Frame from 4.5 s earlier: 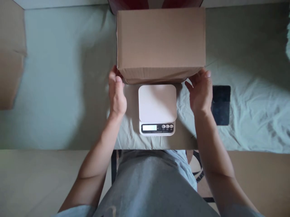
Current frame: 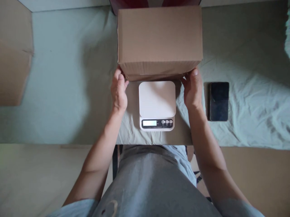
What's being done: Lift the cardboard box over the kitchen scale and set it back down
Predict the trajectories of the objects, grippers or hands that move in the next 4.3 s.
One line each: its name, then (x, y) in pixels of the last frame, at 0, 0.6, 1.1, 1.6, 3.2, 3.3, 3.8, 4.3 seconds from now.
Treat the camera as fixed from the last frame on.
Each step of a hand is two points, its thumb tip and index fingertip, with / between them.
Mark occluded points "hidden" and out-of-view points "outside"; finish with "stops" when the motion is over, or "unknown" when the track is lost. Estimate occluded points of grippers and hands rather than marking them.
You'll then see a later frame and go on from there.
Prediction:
closed brown cardboard box: (160, 41) (174, 58) (165, 78) (164, 76) (161, 42) stops
left hand: (119, 76)/(121, 65) (119, 115)/(123, 101) (122, 121)/(124, 107) (118, 116)/(123, 110) (122, 78)/(120, 67) (122, 78)/(120, 67) (116, 82)/(115, 75) (113, 74)/(123, 67)

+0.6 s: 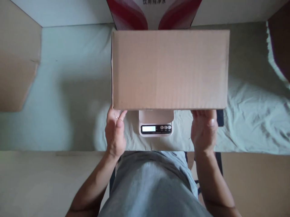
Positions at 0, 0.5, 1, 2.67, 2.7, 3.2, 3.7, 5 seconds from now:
closed brown cardboard box: (169, 70) (162, 87) (162, 85) (158, 55) (158, 55) (158, 55) (158, 54) (164, 83)
left hand: (119, 121)/(123, 108) (121, 127)/(124, 113) (117, 122)/(122, 116) (123, 86)/(121, 76) (123, 86)/(121, 76) (116, 89)/(116, 83) (114, 83)/(124, 76) (112, 120)/(117, 118)
right hand: (210, 120)/(198, 103) (200, 125)/(191, 110) (200, 119)/(189, 113) (195, 82)/(188, 73) (196, 82)/(190, 73) (197, 82)/(189, 75) (190, 79)/(182, 69) (208, 121)/(197, 104)

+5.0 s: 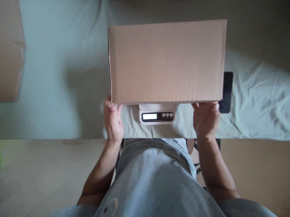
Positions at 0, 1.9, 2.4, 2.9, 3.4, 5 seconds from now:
closed brown cardboard box: (167, 63) (162, 26) (161, 27) (162, 26) (173, 26) (166, 66)
right hand: (217, 106)/(205, 88) (205, 58)/(196, 47) (208, 62)/(198, 54) (207, 53)/(198, 43) (241, 79)/(219, 68) (221, 112)/(209, 97)

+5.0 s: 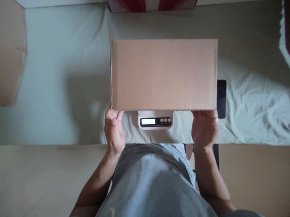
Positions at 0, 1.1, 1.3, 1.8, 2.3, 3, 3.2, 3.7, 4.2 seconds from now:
closed brown cardboard box: (164, 75) (156, 40) (156, 40) (156, 40) (159, 36) (160, 61) (161, 69) stops
left hand: (113, 120)/(118, 108) (112, 74)/(113, 67) (105, 76)/(110, 70) (110, 77)/(112, 73) (120, 79)/(123, 68) (118, 115)/(124, 101) (120, 119)/(125, 105) (114, 113)/(115, 106) (115, 115)/(114, 105)
right hand: (216, 119)/(204, 104) (204, 68)/(191, 62) (210, 68)/(192, 66) (207, 70)/(192, 68) unknown

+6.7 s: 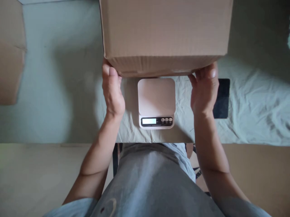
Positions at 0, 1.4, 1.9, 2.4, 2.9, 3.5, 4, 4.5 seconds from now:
closed brown cardboard box: (166, 28) (165, 65) (166, 48) (163, 32) (158, 40) (161, 36) (171, 45) (165, 65)
left hand: (111, 69)/(116, 57) (115, 109)/(118, 101) (116, 109)/(118, 95) (114, 72)/(114, 58) (113, 74)/(116, 64) (112, 63)/(120, 56) (110, 94)/(119, 87) (111, 108)/(120, 105)
right hand: (211, 70)/(196, 58) (210, 106)/(196, 99) (219, 104)/(201, 88) unknown

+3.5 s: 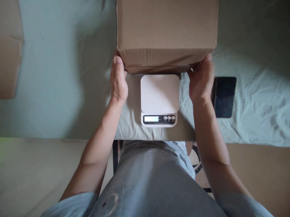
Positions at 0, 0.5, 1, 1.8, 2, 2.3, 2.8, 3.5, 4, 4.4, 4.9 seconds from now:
closed brown cardboard box: (166, 28) (179, 36) (171, 58) (170, 58) (172, 56) (189, 25) (171, 20) (166, 24) (181, 29) (174, 58) (171, 60)
left hand: (114, 57)/(122, 49) (113, 90)/(121, 82) (113, 105)/(122, 102) (111, 106)/(118, 105) (114, 106)/(122, 105) (110, 84)/(115, 71) unknown
right hand: (208, 55)/(196, 48) (238, 88)/(217, 78) (218, 106)/(203, 94) (220, 108)/(208, 92) (219, 107)/(206, 90) (247, 86)/(238, 66) (212, 57)/(200, 50) (217, 53)/(198, 52) (241, 87)/(219, 76) (223, 103)/(208, 91) (215, 102)/(202, 97)

